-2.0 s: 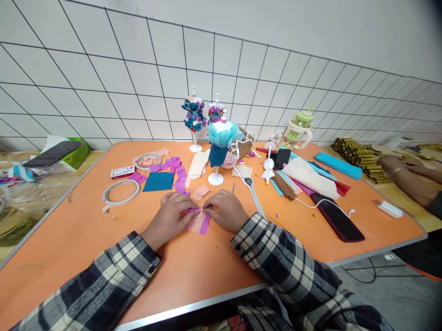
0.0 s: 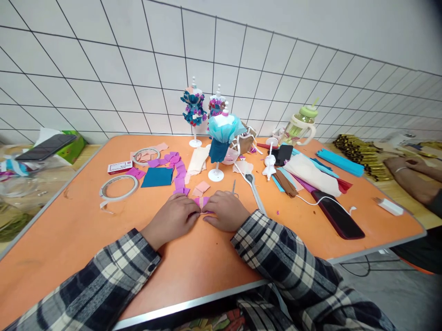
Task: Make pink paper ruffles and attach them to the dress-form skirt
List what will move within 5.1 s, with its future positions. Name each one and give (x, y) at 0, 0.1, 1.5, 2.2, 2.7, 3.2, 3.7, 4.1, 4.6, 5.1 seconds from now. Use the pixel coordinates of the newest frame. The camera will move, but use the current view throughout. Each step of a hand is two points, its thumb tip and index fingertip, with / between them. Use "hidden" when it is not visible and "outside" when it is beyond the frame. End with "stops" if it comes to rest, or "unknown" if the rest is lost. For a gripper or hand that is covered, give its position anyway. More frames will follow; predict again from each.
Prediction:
pink crepe paper with purple edges: (202, 204) (201, 204) (200, 221) (202, 218) (204, 216) (199, 205) (203, 210) (204, 211) (203, 213) (201, 216)
left hand: (198, 213)/(200, 217) (199, 212)/(200, 216) (196, 211)/(198, 216) (192, 211)/(194, 216) (190, 222)/(194, 224) (193, 205)/(195, 206) (198, 213)/(199, 216) (198, 211)/(201, 211) (197, 214)/(200, 217) (201, 214)/(201, 218)
right hand: (202, 216)/(203, 213) (204, 213)/(204, 213) (206, 214)/(202, 211) (209, 208)/(205, 212) (206, 211)/(202, 206) (204, 204)/(202, 202) (207, 212)/(205, 213) (208, 210)/(205, 208) (204, 218)/(204, 215) (206, 216)/(204, 216)

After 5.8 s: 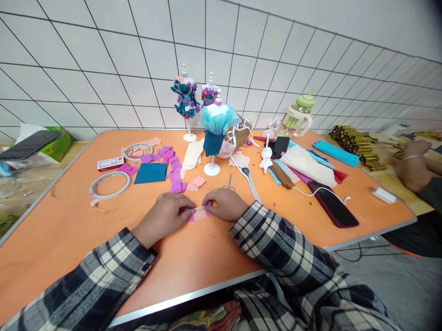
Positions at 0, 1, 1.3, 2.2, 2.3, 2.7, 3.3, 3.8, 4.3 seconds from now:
pink crepe paper with purple edges: (200, 214) (198, 212) (199, 211) (198, 206) (197, 203) (201, 208) (201, 210) (202, 211) (195, 199)
left hand: (193, 209)/(195, 212) (196, 211)/(199, 206) (196, 208)/(194, 211) (195, 207)/(195, 208) (192, 204)/(193, 207) (194, 208)/(196, 212) (193, 208)/(198, 207) (196, 210)/(199, 213) (190, 198)/(193, 201)
right hand: (207, 208)/(203, 208) (205, 209)/(205, 208) (204, 208)/(203, 207) (202, 206)/(200, 204) (202, 202)/(201, 201) (203, 209)/(201, 207) (206, 205)/(204, 207) (206, 208)/(205, 209) (199, 198)/(202, 185)

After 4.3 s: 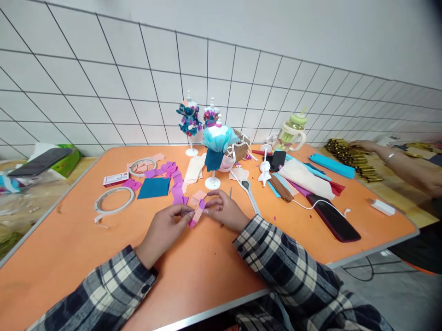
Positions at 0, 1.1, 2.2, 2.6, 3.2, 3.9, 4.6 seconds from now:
pink crepe paper with purple edges: (198, 213) (202, 223) (203, 223) (203, 226) (199, 209) (201, 218) (201, 222)
left hand: (193, 212)/(195, 215) (198, 213)/(196, 213) (198, 217)/(198, 220) (200, 220)/(199, 220) (199, 210)/(200, 214) (196, 213)/(188, 206) (196, 210)/(196, 212)
right hand: (202, 212)/(204, 199) (200, 213)/(201, 209) (199, 218)/(199, 203) (202, 216)/(201, 212) (208, 205)/(207, 199) (198, 216)/(201, 215) (200, 218)/(203, 211)

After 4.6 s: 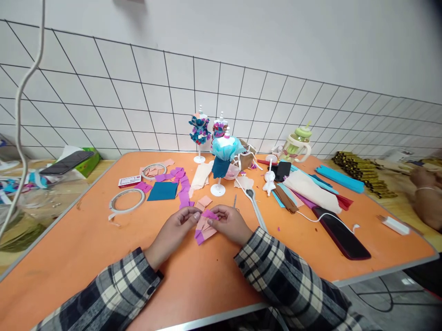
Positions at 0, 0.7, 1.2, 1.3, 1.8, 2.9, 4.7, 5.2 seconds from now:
pink crepe paper with purple edges: (205, 227) (207, 226) (208, 226) (207, 224) (203, 227) (205, 227) (216, 199) (219, 200)
mini dress form with turquoise top and teal skirt: (221, 167) (221, 167) (221, 167) (221, 167) (221, 167) (221, 167) (199, 174) (203, 180)
left hand: (202, 214)/(201, 217) (204, 223)/(201, 220) (205, 218)/(202, 223) (203, 217)/(200, 222) (205, 218)/(205, 219) (207, 224)/(204, 225) (194, 166)/(205, 151) (202, 175)/(202, 161)
right hand: (205, 222)/(208, 216) (208, 221)/(208, 221) (208, 216)/(209, 215) (209, 214)/(211, 212) (206, 222)/(205, 208) (211, 223)/(208, 201) (218, 180)/(218, 184) (218, 184)/(218, 188)

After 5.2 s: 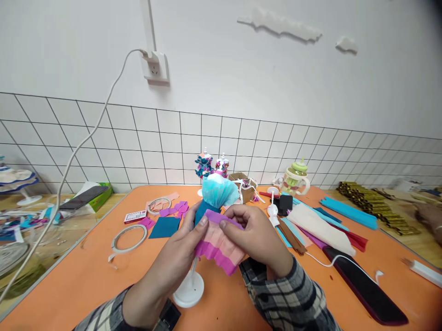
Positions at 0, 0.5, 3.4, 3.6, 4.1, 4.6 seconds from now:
pink crepe paper with purple edges: (220, 242) (211, 240) (214, 231) (214, 231) (215, 231) (218, 232)
left hand: (206, 217)/(206, 200) (210, 217)/(211, 199) (204, 221)/(206, 205) (207, 219)/(208, 204) (213, 227)/(212, 202) (209, 224)/(215, 218)
right hand: (220, 225)/(220, 229) (212, 242)/(213, 242) (213, 229)/(216, 228) (211, 230)/(216, 231) (215, 227)/(220, 231) (216, 219)/(225, 227)

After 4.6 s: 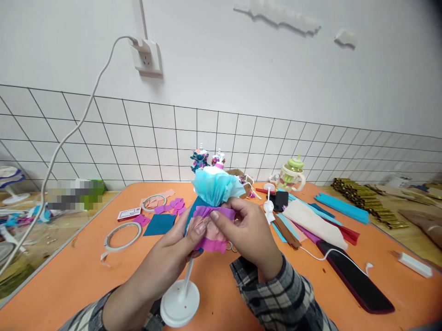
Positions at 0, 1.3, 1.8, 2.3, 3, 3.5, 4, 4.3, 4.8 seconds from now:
pink crepe paper with purple edges: (212, 229) (205, 225) (203, 226) (203, 229) (199, 223) stops
left hand: (203, 221)/(209, 214) (197, 222)/(202, 205) (206, 226)/(208, 201) (204, 223)/(209, 216) (205, 221)/(203, 223) (202, 216)/(198, 222) unknown
right hand: (210, 216)/(220, 224) (203, 226)/(209, 222) (207, 225)/(213, 222) (208, 222)/(216, 224) (208, 219)/(217, 227) (200, 224)/(210, 223) (197, 224)/(205, 219) (198, 222)/(214, 215) (206, 220)/(222, 217)

